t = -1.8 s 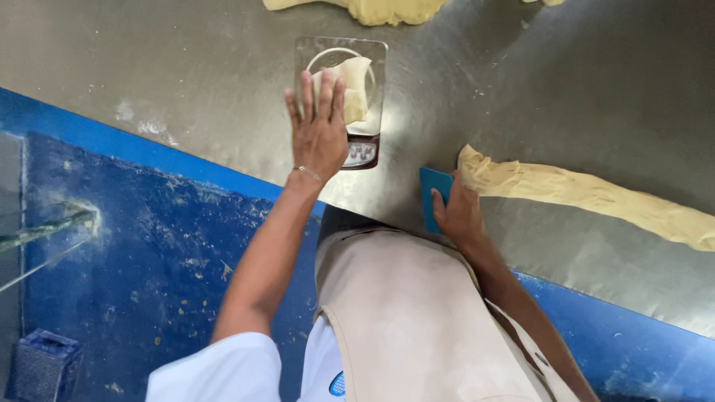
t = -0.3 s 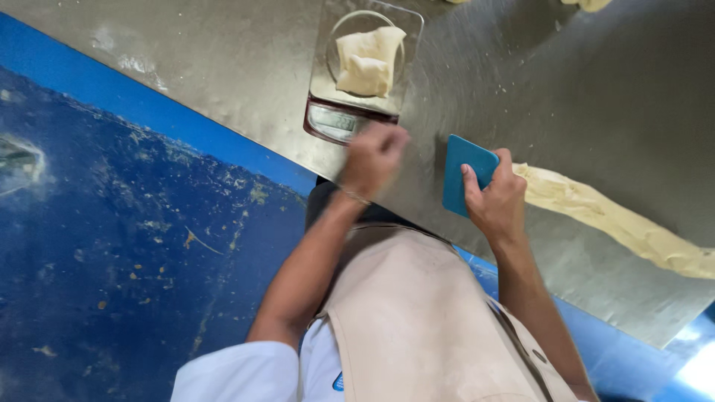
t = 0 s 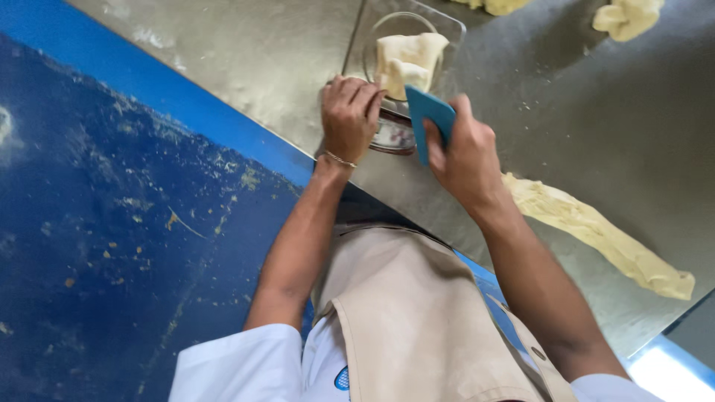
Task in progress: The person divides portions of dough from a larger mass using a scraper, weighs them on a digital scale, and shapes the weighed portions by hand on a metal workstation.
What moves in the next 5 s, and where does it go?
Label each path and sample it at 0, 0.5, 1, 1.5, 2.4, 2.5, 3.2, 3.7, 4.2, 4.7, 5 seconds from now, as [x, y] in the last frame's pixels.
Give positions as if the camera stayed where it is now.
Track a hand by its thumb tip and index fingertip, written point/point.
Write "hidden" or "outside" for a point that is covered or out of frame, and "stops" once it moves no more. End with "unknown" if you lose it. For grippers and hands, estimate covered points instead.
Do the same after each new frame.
blue plastic dough scraper: [429, 123] [411, 153] [462, 181] [462, 181] [440, 101] [433, 95] [452, 192] stops
folded dough portion: [408, 63] [408, 63] [408, 63] [408, 63] [408, 63] [408, 63] [408, 63] [408, 63] [459, 111] hidden hidden
small scrap of dough: hidden [342, 69] [387, 196] [400, 205] [414, 97] [413, 96] [364, 186] [386, 215] [343, 195] [379, 185] [402, 179]
left hand: [383, 91]/[377, 87] [345, 75]/[335, 74] [389, 195]/[388, 190] [405, 204]/[406, 202] [412, 99]/[409, 94] [411, 99]/[409, 93] [358, 190]/[369, 176] [392, 218]/[391, 221] [346, 182]/[350, 186] [350, 192]/[344, 210] [402, 190]/[419, 178]
right hand: [428, 123]/[446, 114] [414, 138]/[415, 114] [419, 211]/[446, 169] [416, 215]/[415, 203] [438, 115]/[456, 85] [433, 106]/[450, 77] [460, 208]/[502, 186] [399, 228]/[400, 214] [386, 119]/[442, 78] [600, 164]/[580, 140] [558, 170]/[576, 169]

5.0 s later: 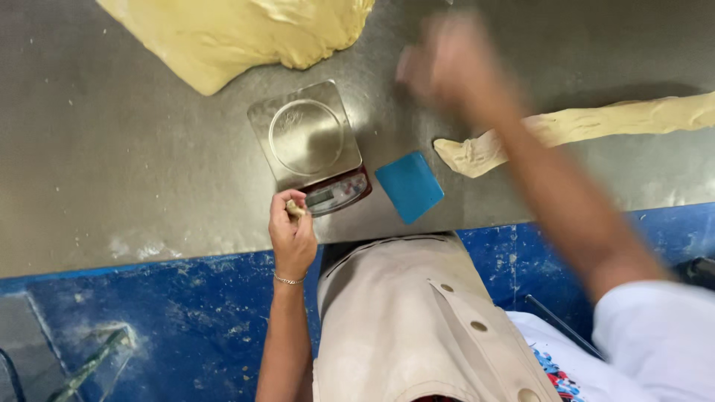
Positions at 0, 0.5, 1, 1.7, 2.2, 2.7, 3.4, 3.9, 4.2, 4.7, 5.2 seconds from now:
blue plastic dough scraper: [409, 188] [398, 177] [426, 134] [402, 151] [445, 168] [471, 151] [371, 117] [443, 162] [487, 128] [421, 160] [386, 149]
lumpy dough portion: hidden hidden [380, 119] [179, 122] [236, 120] [159, 164] stops
small scrap of dough: [294, 209] [286, 128] hidden hidden hidden hidden hidden hidden hidden hidden hidden
left hand: [306, 213]/[304, 196] [290, 131]/[285, 97] [395, 159]/[401, 119] [215, 137]/[186, 123] [285, 149]/[250, 117] [385, 124]/[393, 90] [366, 142]/[365, 134] [338, 147]/[297, 128] [441, 137]/[413, 125] [377, 166]/[379, 163] [289, 169]/[247, 155]
right hand: [407, 69]/[434, 43] [394, 183]/[425, 140] [432, 140]/[436, 118] [399, 151]/[408, 130] [441, 163]/[450, 142] [468, 145]/[482, 125] [378, 122]/[383, 89] [436, 163]/[447, 141] [484, 123]/[499, 104] [423, 165]/[430, 144] [383, 144]/[387, 111]

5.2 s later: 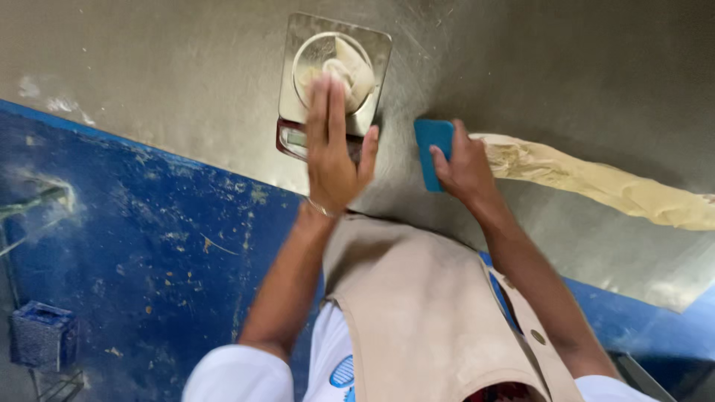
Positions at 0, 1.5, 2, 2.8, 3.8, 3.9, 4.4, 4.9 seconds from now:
blue plastic dough scraper: [435, 153] [468, 179] [499, 208] [471, 154] [528, 158] [538, 161] [530, 168] [531, 166]
left hand: [363, 125]/[335, 90] [414, 124]/[394, 75] [469, 147]/[453, 148] [434, 144]/[435, 143] [459, 157]/[451, 144] [479, 157]/[464, 143] [414, 144]/[416, 140] [416, 121]/[397, 72]
right hand: [433, 147]/[453, 121] [471, 177]/[496, 163] [495, 200]/[513, 192] [466, 152]/[482, 136] [526, 151]/[549, 138] [537, 153]/[558, 144] [528, 161]/[550, 153] [530, 161]/[553, 151]

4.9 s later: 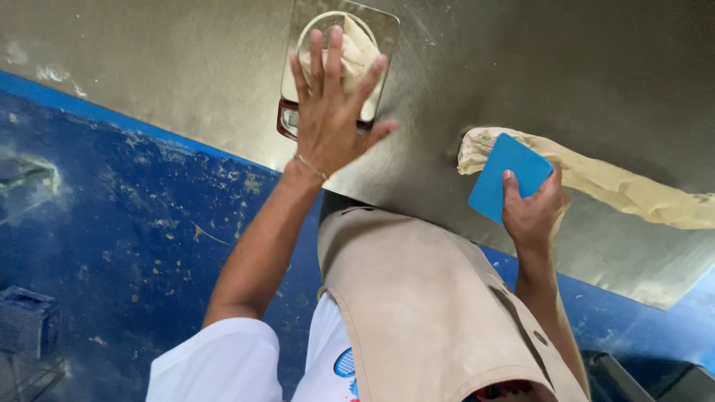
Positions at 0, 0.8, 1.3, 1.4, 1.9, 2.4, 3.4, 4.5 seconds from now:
blue plastic dough scraper: [508, 179] [517, 178] [522, 188] [520, 192] [525, 207] [490, 187] [477, 105] [567, 224]
long strip of dough: [592, 176] [592, 176] [592, 176] [592, 176] [592, 176] [592, 176] [592, 176] [671, 184]
lumpy dough portion: [346, 58] [346, 58] [372, 51] [375, 49] hidden hidden hidden hidden
wedge-shaped dough portion: hidden hidden hidden hidden hidden hidden [434, 118] [319, 19]
left hand: [393, 122]/[377, 69] [466, 155]/[469, 153] [406, 89]/[402, 40] [403, 61]/[382, 37] [588, 52]/[545, 21] [468, 180]/[469, 134] [426, 134]/[424, 110] [611, 154]/[621, 135]
right hand: [508, 173]/[531, 165] [518, 170]/[540, 163] [523, 179]/[546, 170] [522, 184]/[544, 178] [529, 203]/[545, 204] [482, 196]/[501, 186] [475, 101]/[506, 80] [575, 215]/[611, 212]

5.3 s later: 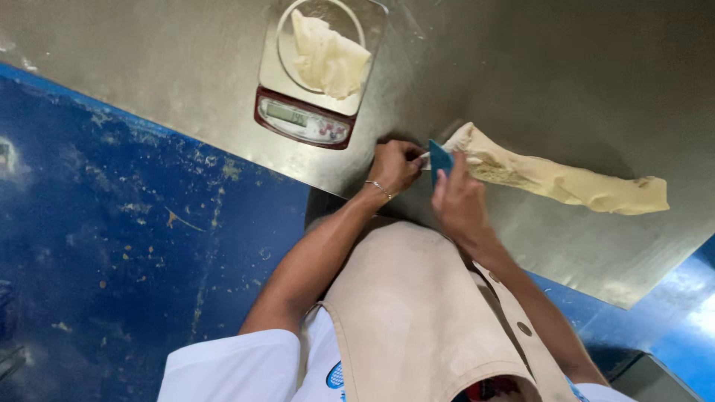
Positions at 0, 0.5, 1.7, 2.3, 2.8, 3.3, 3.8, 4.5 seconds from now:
blue plastic dough scraper: [440, 162] [458, 155] [490, 195] [440, 171] [468, 190] [505, 200] [452, 157] [453, 136]
wedge-shaped dough portion: [328, 57] [328, 57] [328, 57] [328, 57] [282, 50] hidden hidden hidden
left hand: [423, 159]/[423, 156] [425, 165]/[424, 158] [429, 144]/[427, 134] [380, 115]/[359, 75] [282, 42]/[267, 11] [506, 69]/outside [422, 167]/[428, 125] [416, 155]/[420, 138]
right hand: [438, 172]/[451, 152] [457, 152]/[481, 137] [492, 184]/[516, 173] [447, 159]/[469, 145] [466, 184]/[488, 177] [491, 201]/[511, 200] [434, 172]/[452, 163] [441, 149]/[455, 135]

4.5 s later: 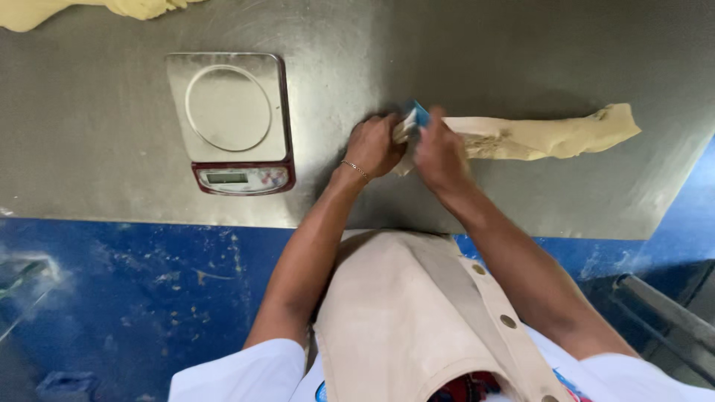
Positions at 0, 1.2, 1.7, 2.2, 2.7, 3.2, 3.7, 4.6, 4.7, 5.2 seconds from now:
blue plastic dough scraper: [420, 115] [529, 168] [467, 153] [401, 192] [349, 207] [349, 207] hidden hidden hidden hidden
digital kitchen scale: [231, 123] [231, 123] [231, 123] [231, 123] [247, 137] [328, 103] [367, 163] [414, 152] [413, 152] [404, 151]
long strip of dough: [531, 138] [542, 102] [445, 135] stops
squarish dough portion: [403, 136] [203, 105] [203, 105] outside [434, 62] stops
small orange and black battery: hidden hidden hidden hidden hidden [283, 63] [287, 61] [410, 106] [412, 107] [404, 94]
left hand: [401, 143]/[398, 126] [488, 86]/[479, 68] [287, 144]/[256, 126] [376, 54]/[349, 22] [253, 100]/[212, 119] [369, 159]/[337, 110] [275, 67]/[273, 34] [405, 101]/[406, 89] [409, 107]/[408, 98] [394, 114]/[402, 89]
right hand: [422, 128]/[429, 110] [536, 152]/[563, 145] [475, 136]/[493, 119] [411, 161]/[419, 137] [363, 147]/[373, 125] [374, 91]/[354, 98] [393, 118]/[351, 118] [428, 141]/[400, 126] [428, 142]/[401, 125] [417, 142]/[393, 125]

